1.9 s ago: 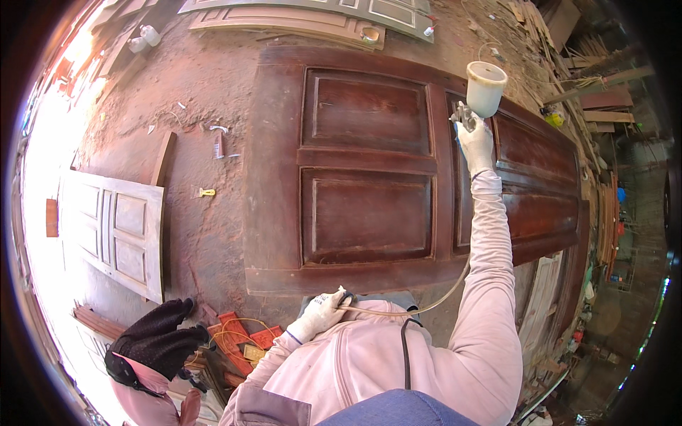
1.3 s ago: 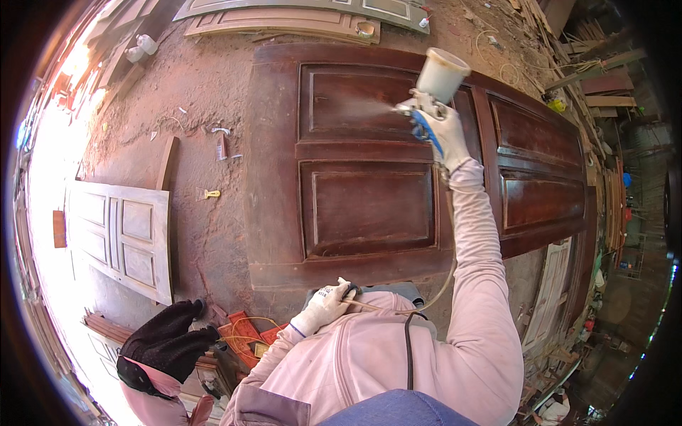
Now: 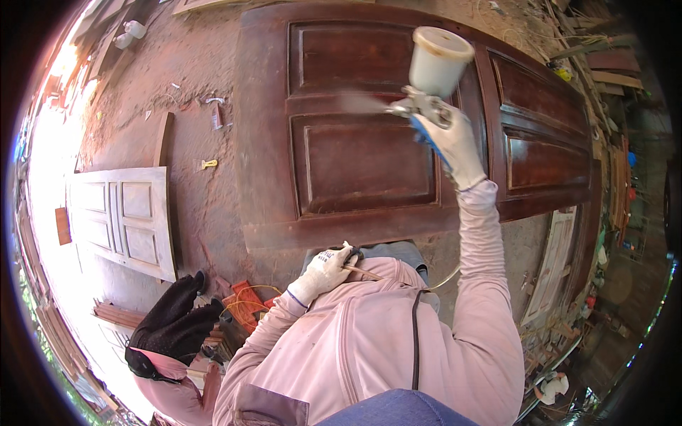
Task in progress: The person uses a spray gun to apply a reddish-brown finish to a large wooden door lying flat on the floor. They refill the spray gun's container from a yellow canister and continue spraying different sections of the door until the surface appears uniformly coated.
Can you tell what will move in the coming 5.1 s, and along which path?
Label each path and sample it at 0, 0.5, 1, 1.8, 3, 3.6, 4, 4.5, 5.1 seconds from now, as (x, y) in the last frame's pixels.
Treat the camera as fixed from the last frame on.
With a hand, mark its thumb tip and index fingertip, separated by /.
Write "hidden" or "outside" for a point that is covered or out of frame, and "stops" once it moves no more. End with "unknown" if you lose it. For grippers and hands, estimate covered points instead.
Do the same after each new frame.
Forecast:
spray gun with white cup: (429, 94) (473, 117) (446, 132) (469, 180) (433, 226) (401, 268) (485, 253) (542, 251) (364, 268)
translucent air hose: (439, 284) (449, 289) (434, 305) (406, 327) (388, 348) (382, 363) (405, 360) (437, 356) (370, 378)
left hand: (355, 260)/(352, 252) (366, 269)/(361, 267) (355, 280)/(350, 277) (320, 284)/(317, 276) (316, 293)/(315, 286) (320, 303)/(318, 299) (331, 308)/(334, 298) (378, 326)/(376, 319) (328, 337)/(324, 333)
right hand: (417, 115)/(415, 103) (460, 136)/(459, 130) (427, 152)/(428, 140) (447, 198)/(452, 177) (417, 250)/(420, 235) (386, 293)/(391, 272) (466, 266)/(470, 259) (524, 255)/(531, 251) (350, 285)/(354, 269)

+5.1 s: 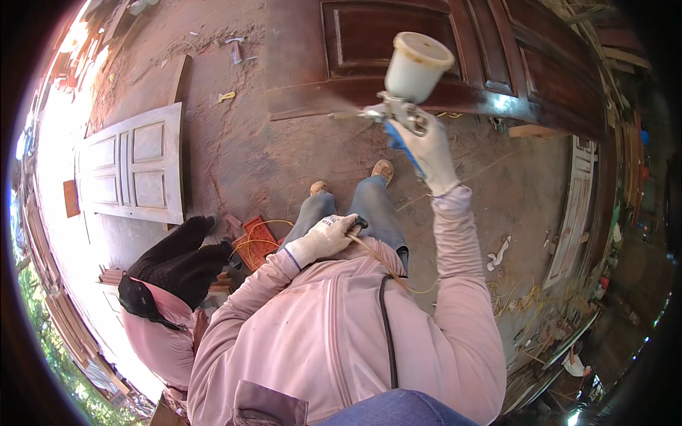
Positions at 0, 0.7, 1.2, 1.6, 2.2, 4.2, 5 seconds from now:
spray gun with white cup: (405, 100) (530, 149) (594, 168) (563, 114) (480, 27) outside outside
translucent air hose: (411, 290) (459, 296) (512, 260) (539, 245) (540, 147) (464, 17) (482, 40)
left hand: (358, 231)/(352, 228) (408, 219)/(406, 213) (467, 212)/(464, 203) (490, 186)/(486, 181) (480, 140)/(472, 138) (436, 92)/(434, 93) (434, 105)/(430, 97)
right hand: (391, 121)/(393, 108) (517, 160)/(519, 154) (578, 165)/(582, 164) (559, 135)/(557, 122) (492, 56)/(473, 35) outside outside

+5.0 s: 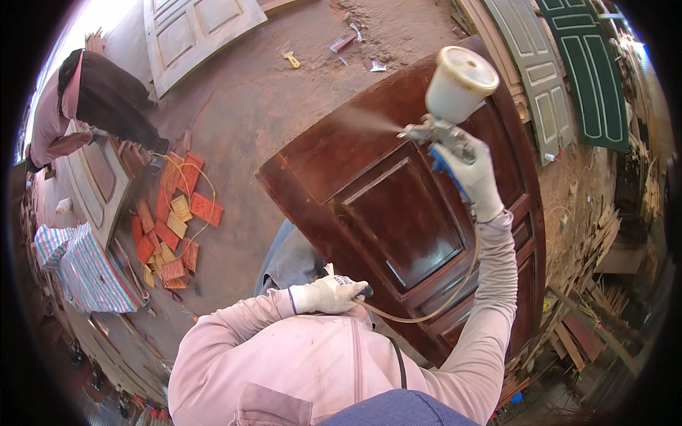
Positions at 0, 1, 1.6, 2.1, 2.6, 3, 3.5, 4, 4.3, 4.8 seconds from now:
spray gun with white cup: (447, 117) (533, 96) (551, 64) (570, 177) (558, 175) (553, 291) (535, 255) (536, 255) (490, 322) (504, 319)
translucent air hose: (441, 309) (466, 275) (456, 230) (451, 295) (423, 301) (426, 357) (420, 378) (426, 369) (403, 402) (391, 395)
left hand: (355, 301)/(363, 289) (363, 284)/(366, 277) (362, 275)/(363, 267) (355, 290)/(357, 284) (348, 300)/(354, 289) (358, 311)/(362, 303) (373, 334)/(378, 323) (377, 335)/(382, 324) (368, 347)/(376, 333) (365, 349)/(372, 335)
right hand: (437, 147)/(430, 121) (522, 107)/(523, 102) (532, 56)/(530, 58) (551, 162)/(555, 167) (548, 167)/(548, 162) (542, 285)/(545, 282) (520, 267)/(528, 256) (523, 268)/(533, 254) (473, 345)/(486, 326) (487, 331)/(500, 319)

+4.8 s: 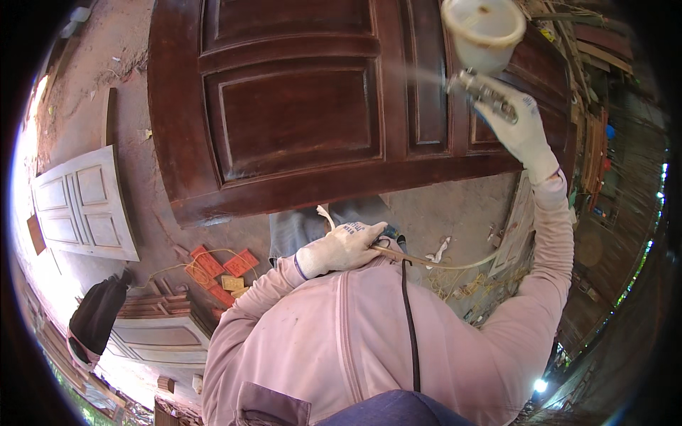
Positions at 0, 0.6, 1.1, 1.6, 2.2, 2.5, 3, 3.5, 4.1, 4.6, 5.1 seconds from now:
spray gun with white cup: (482, 72) (484, 150) outside (492, 68) outside outside (499, 110) outside (515, 96) outside outside
translucent air hose: (460, 267) (500, 248) (500, 160) (526, 183) (515, 143) (514, 143) (539, 194) (521, 151) (542, 196) (511, 143) (515, 139)
left hand: (382, 249)/(381, 227) (439, 235)/(434, 217) (449, 218)/(440, 205) (473, 211)/(462, 200) (471, 200)/(461, 183) (477, 191)/(470, 178) (487, 201)/(481, 188) (487, 197)/(477, 184) (496, 204)/(491, 189) (468, 203)/(461, 185) (460, 200)/(452, 186)
right hand: (480, 105)/(477, 76) (498, 175)/(487, 157) outside (496, 90)/(486, 75) (465, 3)/outside outside (511, 126)/(496, 117) (482, 1)/outside (523, 114)/(512, 100) outside outside

